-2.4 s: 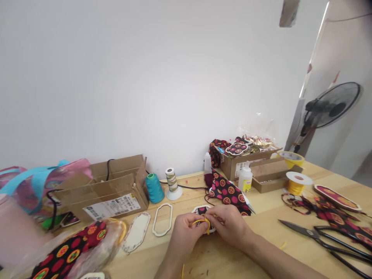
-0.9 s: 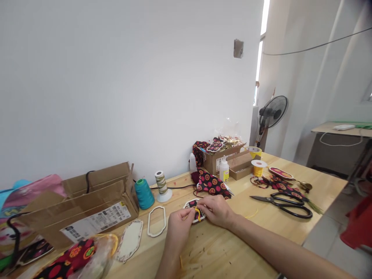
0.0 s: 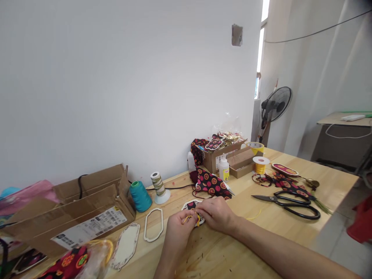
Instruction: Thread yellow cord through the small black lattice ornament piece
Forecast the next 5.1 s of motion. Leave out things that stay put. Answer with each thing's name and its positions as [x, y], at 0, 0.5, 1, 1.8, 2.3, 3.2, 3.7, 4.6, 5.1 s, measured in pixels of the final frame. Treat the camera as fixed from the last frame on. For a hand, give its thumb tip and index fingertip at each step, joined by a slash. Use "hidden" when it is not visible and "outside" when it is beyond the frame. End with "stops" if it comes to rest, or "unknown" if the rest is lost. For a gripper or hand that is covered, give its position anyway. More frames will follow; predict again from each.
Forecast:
yellow cord: [196, 216] [197, 214] [198, 214] [198, 213] [198, 213] [194, 210] [196, 209] [191, 211] [193, 213]
left hand: [198, 213]/[200, 214] [197, 212]/[200, 210] [196, 210]/[200, 209] [197, 211]/[200, 206] [196, 211]/[199, 207] [197, 211]/[201, 208] [195, 211]/[198, 211] [193, 211]/[191, 209] [197, 211]/[191, 202]

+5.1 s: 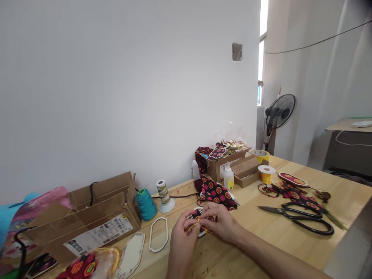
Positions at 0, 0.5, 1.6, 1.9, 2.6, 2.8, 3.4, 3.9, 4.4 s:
left hand: [202, 221]/[196, 211] [201, 219]/[196, 213] [205, 225]/[203, 222] [204, 224]/[204, 224] [202, 222]/[201, 220] [200, 222]/[200, 222] [198, 216]/[201, 225] [198, 215]/[201, 226] [198, 218]/[201, 219]
right hand: [200, 220]/[198, 224] [229, 194]/[233, 209] [200, 221]/[201, 227] [201, 219]/[202, 224] [208, 205]/[208, 208] [203, 220]/[196, 209] [198, 214]/[201, 228] stops

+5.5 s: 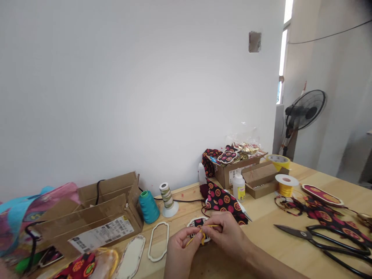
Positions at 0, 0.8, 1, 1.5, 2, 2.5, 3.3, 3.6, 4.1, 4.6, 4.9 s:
left hand: [204, 232]/[204, 230] [204, 232]/[202, 234] [207, 234]/[203, 238] [207, 234]/[203, 233] [205, 231]/[205, 233] [203, 232]/[205, 233] [206, 235]/[204, 236] [204, 232]/[205, 232] [204, 231]/[206, 233] [204, 233]/[205, 236] [202, 230]/[204, 233]

